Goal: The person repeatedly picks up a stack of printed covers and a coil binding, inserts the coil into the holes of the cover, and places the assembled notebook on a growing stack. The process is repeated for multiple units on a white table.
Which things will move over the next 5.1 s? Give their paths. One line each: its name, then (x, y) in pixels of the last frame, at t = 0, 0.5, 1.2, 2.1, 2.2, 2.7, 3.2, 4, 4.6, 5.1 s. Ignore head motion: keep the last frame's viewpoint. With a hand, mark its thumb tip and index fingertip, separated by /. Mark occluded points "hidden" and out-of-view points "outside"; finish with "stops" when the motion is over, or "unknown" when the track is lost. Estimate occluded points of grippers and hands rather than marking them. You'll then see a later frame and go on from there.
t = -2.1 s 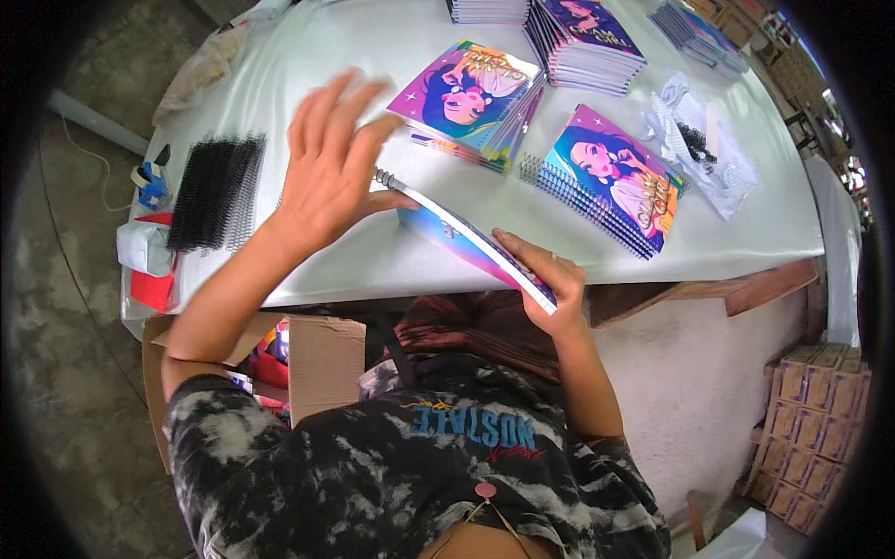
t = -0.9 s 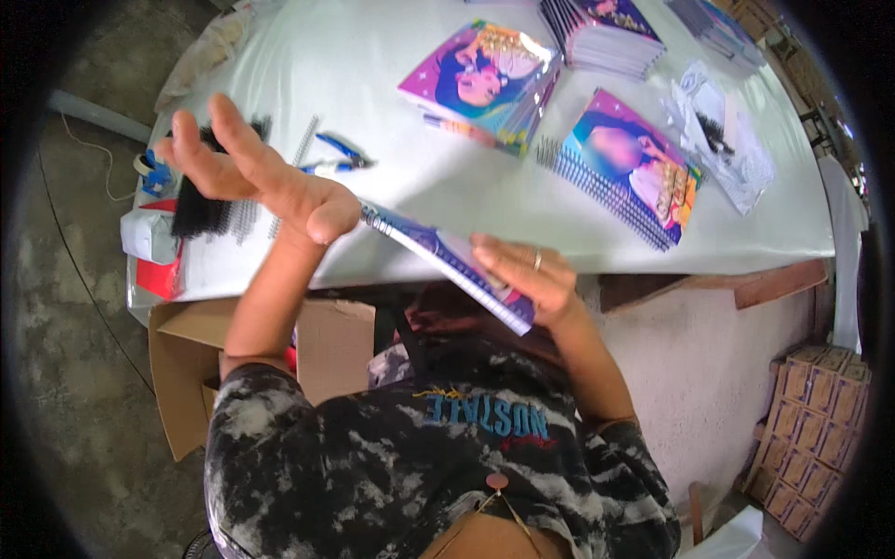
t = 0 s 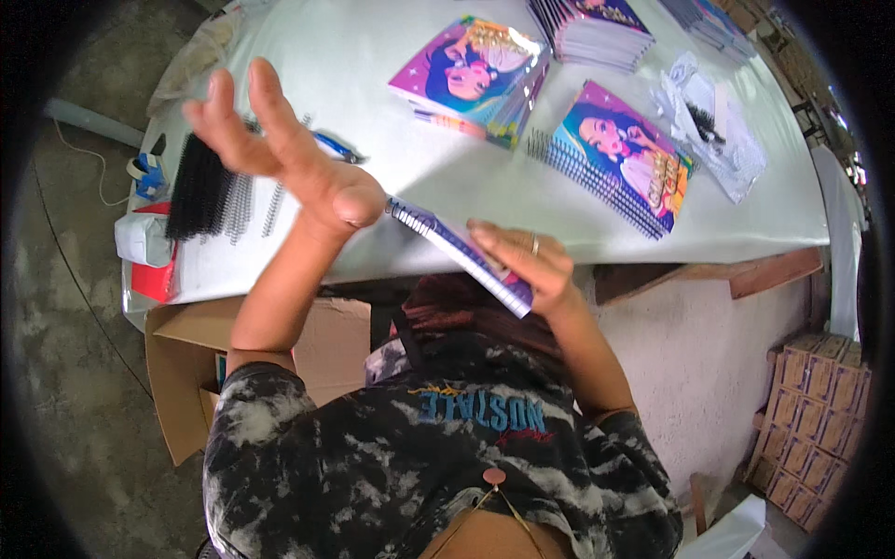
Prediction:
Glam Girl notebook: (454, 252) (467, 208) (431, 229) (445, 160) (482, 144) (534, 292) (529, 290) (635, 134) (627, 144) (627, 144)
black spiral coil: (392, 208) (424, 154) (422, 223) (426, 137) (507, 106) (569, 249) (572, 272) (659, 93) (647, 113) (647, 113)
Glam Girl notebook: (463, 70) (463, 70) (463, 70) (463, 70) (463, 70) (463, 70) (463, 70) (463, 70) (486, 53) (455, 238)
left hand: (418, 240)/(306, 118) (477, 154)/(443, 106) (457, 267)/(402, 119) (534, 288)/(500, 179) (556, 293)/(539, 175) (543, 242)/(544, 234) (542, 251)/(544, 242) (598, 82)/(574, 67) (531, 98)/(535, 68) (349, 217)/(358, 204)
right hand: (484, 261)/(482, 231) (503, 230)/(494, 195) (470, 252)/(455, 224) (482, 245)/(496, 182) (484, 254)/(544, 148) (564, 253)/(561, 240) (562, 271)/(565, 261) (711, 226)/(708, 204) (666, 209)/(684, 218) (531, 223)/(535, 192)

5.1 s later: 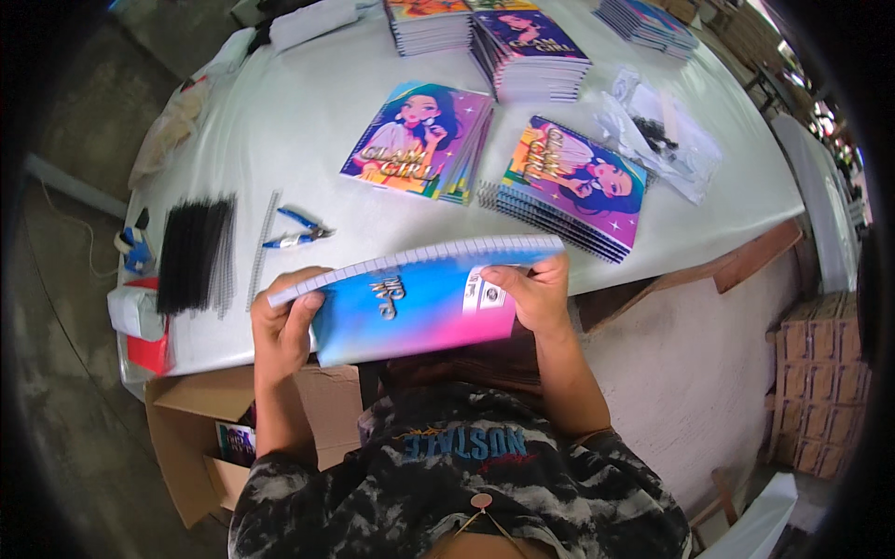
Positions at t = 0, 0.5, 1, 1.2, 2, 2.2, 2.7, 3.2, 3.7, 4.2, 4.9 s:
Glam Girl notebook: (417, 300) (427, 252) (429, 233) (432, 230) (437, 236) (435, 243) (430, 259) (422, 264) (423, 279) (420, 297) (439, 302)
black spiral coil: (262, 249) (262, 249) (222, 287) (315, 219) (306, 216) (315, 217) (337, 233) (332, 235) (316, 223) (287, 236) (354, 261)
left hand: (316, 296)/(323, 282) (344, 278)/(343, 248) (155, 280)/(159, 256) (306, 220)/(318, 236) (327, 213)/(327, 190) (328, 231)/(327, 208) (340, 232)/(331, 215) (332, 242)/(325, 222) (384, 324)/(358, 258) (362, 309)/(372, 243) (423, 363)/(390, 293)
right hand: (481, 278)/(482, 247) (472, 261)/(463, 240) (477, 241)/(471, 214) (479, 242)/(475, 216) (488, 248)/(482, 225) (483, 257)/(475, 232) (477, 269)/(462, 247) (471, 289)/(455, 260) (465, 291)/(457, 264) (454, 309)/(446, 279) (457, 302)/(451, 275)

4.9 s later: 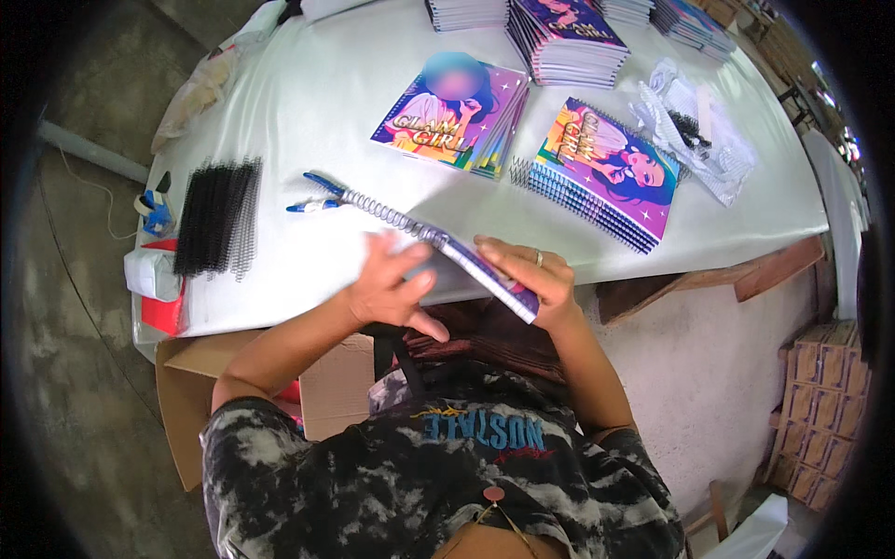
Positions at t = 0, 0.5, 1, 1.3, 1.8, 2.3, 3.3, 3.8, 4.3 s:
Glam Girl notebook: (468, 266) (453, 259) (430, 230) (440, 232) (484, 278) (496, 284) (617, 156) stops
black spiral coil: (385, 214) (350, 189) (408, 218) (400, 207) (462, 228) (526, 238) (603, 186) stops
Glam Girl notebook: (446, 109) (446, 109) (446, 109) (446, 109) (446, 109) (446, 109) (446, 109) (426, 118) (418, 244)
left hand: (444, 328)/(418, 251) (468, 314)/(434, 218) (473, 335)/(466, 272) (494, 311)/(459, 237) (434, 249)/(444, 213) (492, 222)/(490, 210) (551, 138)/(545, 126) (383, 174)/(388, 154) (379, 243)/(366, 190)
right hand: (488, 267)/(484, 238) (477, 269)/(471, 238) (472, 272)/(460, 233) (465, 273)/(457, 228) (487, 282)/(483, 227) (510, 243)/(525, 232) (636, 204)/(667, 203) (609, 236)/(629, 213) (476, 247)/(469, 227)

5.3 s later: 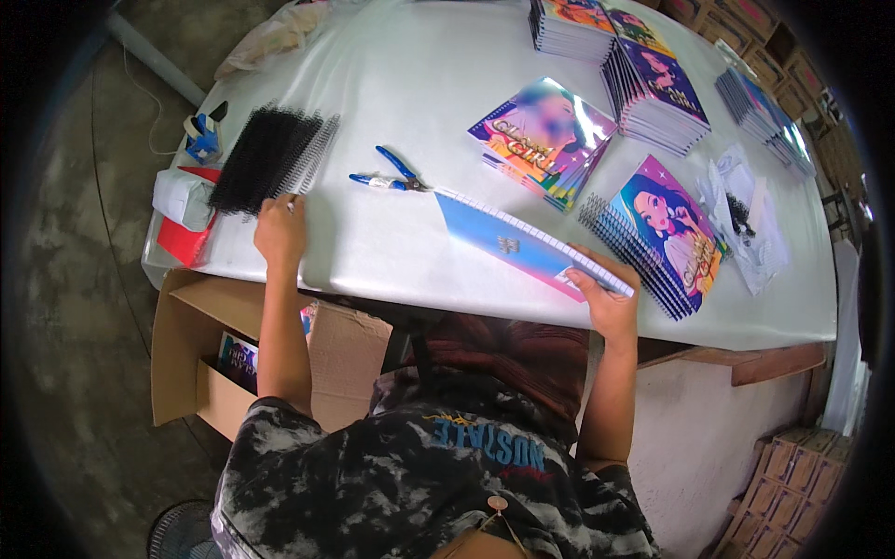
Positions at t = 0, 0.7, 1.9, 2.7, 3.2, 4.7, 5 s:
Glam Girl notebook: (520, 247) (538, 250) (549, 247) (551, 254) (549, 250) (533, 265) (519, 280)
black spiral coil: (310, 165) (323, 161) (405, 215) (385, 196) (366, 207) (474, 190) (460, 225)
left hand: (299, 199)/(290, 199) (309, 193)/(298, 195) (467, 156)/(455, 187) (469, 167)/(470, 173) (471, 184)/(473, 163) (490, 226)/(498, 134) (480, 275)/(449, 151)
right hand: (569, 273)/(569, 249) (590, 276)/(594, 249) (596, 276)/(597, 251) (594, 279)/(593, 253) (589, 278)/(589, 255) (571, 297)/(567, 270) (546, 305)/(552, 279)

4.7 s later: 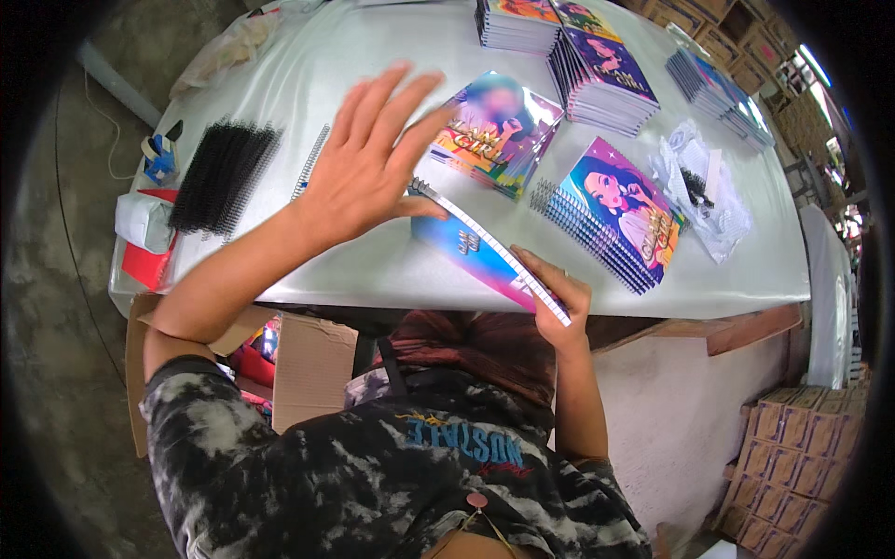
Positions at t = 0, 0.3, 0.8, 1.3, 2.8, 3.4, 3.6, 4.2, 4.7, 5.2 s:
Glam Girl notebook: (482, 252) (468, 268) (475, 267) (473, 269) (460, 269) (410, 221) (488, 209) (518, 301) (580, 292) (631, 202)
black spiral coil: (417, 184) (405, 220) (388, 200) (392, 180) (395, 203) (420, 205) (483, 178) (553, 274) (618, 279) (648, 177)
left hand: (436, 219)/(435, 128) (432, 268)/(387, 148) (423, 306)/(381, 208) (431, 320)/(422, 217) (457, 330)/(448, 238) (481, 350)/(492, 265) (497, 338)/(484, 243) (527, 262)/(536, 251) (563, 254)/(571, 246) (587, 167)/(575, 164)
right hand: (526, 280)/(518, 254) (501, 290)/(504, 263) (498, 291)/(503, 264) (492, 290)/(498, 260) (471, 284)/(472, 254) (467, 281)/(472, 241) (466, 294)/(490, 242) (542, 277)/(551, 268) (607, 268)/(625, 260) (666, 256)/(676, 248)

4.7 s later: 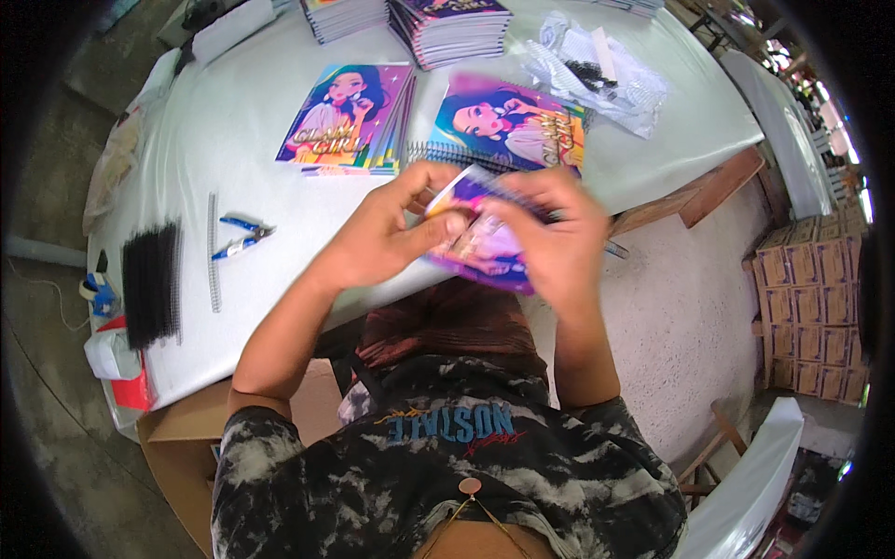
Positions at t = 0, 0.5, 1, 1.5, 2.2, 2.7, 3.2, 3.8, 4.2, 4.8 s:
Glam Girl notebook: (487, 238) (523, 118) (514, 117) stops
black spiral coil: (529, 204) (533, 85) (526, 78) stops
Glam Girl notebook: (344, 115) (344, 115) (344, 115) (359, 178) (371, 221) (383, 218) (388, 202) (386, 210) (382, 212) (378, 231)
black spiral coil: (213, 253) (213, 253) (213, 253) (213, 253) (213, 253) (211, 261) (246, 234) (225, 268) (256, 205) (271, 216)
left hand: (450, 208)/(457, 195) (458, 105)/(446, 109) (406, 134)/(402, 100) (280, 269)/(275, 235) (323, 250)/(308, 223) (241, 298)/(240, 283) (242, 234)/(249, 229) (252, 198)/(262, 203) (273, 210)/(268, 184) (266, 229)/(264, 206)
right hand: (501, 202)/(517, 184) (584, 155)/(594, 143) (589, 175)/(608, 161) (391, 220)/(383, 190) (402, 219)/(403, 189) (418, 217)/(405, 189) (425, 207)/(414, 177) (427, 213)/(413, 189) (426, 219)/(408, 198) (425, 241)/(400, 218)

